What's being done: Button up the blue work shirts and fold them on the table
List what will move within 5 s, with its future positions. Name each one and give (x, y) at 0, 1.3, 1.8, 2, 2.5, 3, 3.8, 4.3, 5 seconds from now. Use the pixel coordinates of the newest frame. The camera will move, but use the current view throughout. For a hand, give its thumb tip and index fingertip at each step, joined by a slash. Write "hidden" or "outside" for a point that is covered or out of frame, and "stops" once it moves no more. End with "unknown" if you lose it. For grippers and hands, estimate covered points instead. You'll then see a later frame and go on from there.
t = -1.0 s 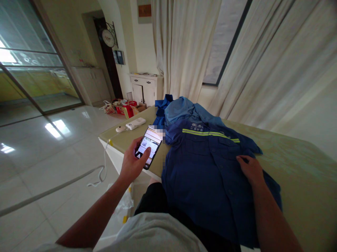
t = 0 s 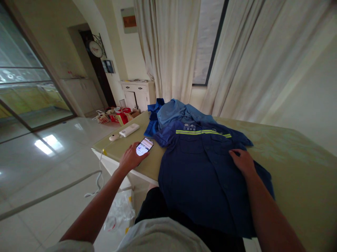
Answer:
navy work shirt with reflective stripe: (209, 170) (209, 170) (213, 180) (210, 175) (215, 159) (217, 164) (215, 155) (216, 159) (219, 159)
left hand: (148, 152)/(140, 144) (185, 126)/(182, 121) (196, 141)/(198, 137) (192, 130)/(197, 130) (205, 143)/(207, 137) (199, 141)/(200, 142) (197, 142)/(191, 146) (218, 209)/(219, 179) (207, 210)/(208, 183)
right hand: (229, 151)/(230, 151) (232, 160)/(237, 161) (242, 152)/(247, 146) (236, 147)/(233, 146) (233, 141)/(234, 138) (249, 153)/(247, 150) (242, 153)/(242, 149) (252, 165)/(255, 162) (271, 196)/(271, 198)

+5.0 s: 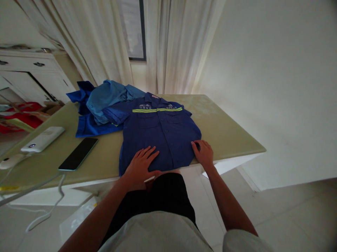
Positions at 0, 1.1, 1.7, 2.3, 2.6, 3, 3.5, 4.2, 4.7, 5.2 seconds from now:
navy work shirt with reflective stripe: (162, 132) (161, 132) (164, 132) (163, 133) (163, 133) (161, 137) (163, 139) (160, 138) (162, 138) (163, 132)
left hand: (160, 171)/(159, 152) (161, 169)/(160, 151) (160, 170)/(160, 153) (157, 165)/(157, 157) (144, 174)/(154, 163) (116, 176)/(121, 170) (116, 185)/(122, 179) (162, 161)/(170, 158) (161, 156)/(164, 148) (167, 132)/(164, 124)
right hand: (193, 142)/(193, 143) (195, 142)/(195, 143) (195, 142)/(194, 143) (193, 143)/(194, 139) (191, 146)/(192, 137) (188, 170)/(180, 165) (190, 167)/(184, 161) (190, 167)/(183, 157) (211, 162)/(209, 150) (173, 145)/(173, 141)

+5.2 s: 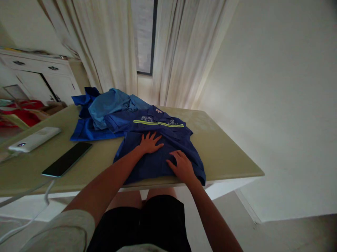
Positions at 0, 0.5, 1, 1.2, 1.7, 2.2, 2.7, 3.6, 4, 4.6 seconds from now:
navy work shirt with reflective stripe: (160, 145) (159, 146) (158, 150) stops
left hand: (164, 145)/(161, 137) (161, 144)/(162, 140) (165, 156)/(162, 158) (166, 156)/(164, 159) (164, 153)/(166, 155) (155, 146)/(158, 145) (164, 141)/(162, 136) (163, 140)/(164, 135) (160, 135)/(161, 131) (162, 132)/(161, 134)
right hand: (169, 160)/(169, 155) (167, 158)/(166, 159) (166, 165)/(164, 166) (165, 164)/(162, 165) (164, 160)/(165, 162) (162, 151)/(162, 149) (161, 153)/(161, 151) (164, 147)/(162, 148) (165, 143)/(167, 145) (162, 138)/(161, 137)

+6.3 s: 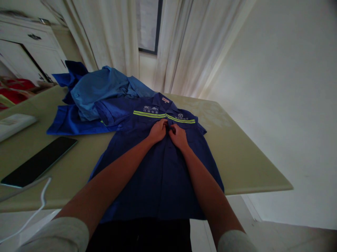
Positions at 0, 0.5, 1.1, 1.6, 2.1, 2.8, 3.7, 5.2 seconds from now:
left hand: (164, 125)/(169, 121) (164, 120)/(164, 120) (163, 117)/(163, 120) (161, 117)/(161, 119) (163, 118)/(164, 120) (163, 118)/(166, 119) (164, 125)/(165, 123) (162, 120)/(163, 121)
right hand: (171, 130)/(169, 127) (165, 126)/(166, 121) (164, 122)/(163, 120) (163, 122)/(162, 123) (166, 119)/(166, 120) (166, 121)/(166, 119) (168, 121)/(166, 117) (165, 120)/(164, 120)

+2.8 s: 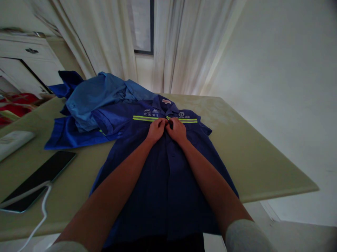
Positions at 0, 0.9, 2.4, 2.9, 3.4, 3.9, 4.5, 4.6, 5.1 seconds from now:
left hand: (164, 121)/(168, 122) (166, 129)/(167, 126) (164, 123)/(165, 124) (166, 122)/(168, 122) (166, 122)/(168, 121) (165, 122)/(167, 121) (169, 120)/(167, 121) (168, 120)/(166, 121) (166, 121)/(166, 121)

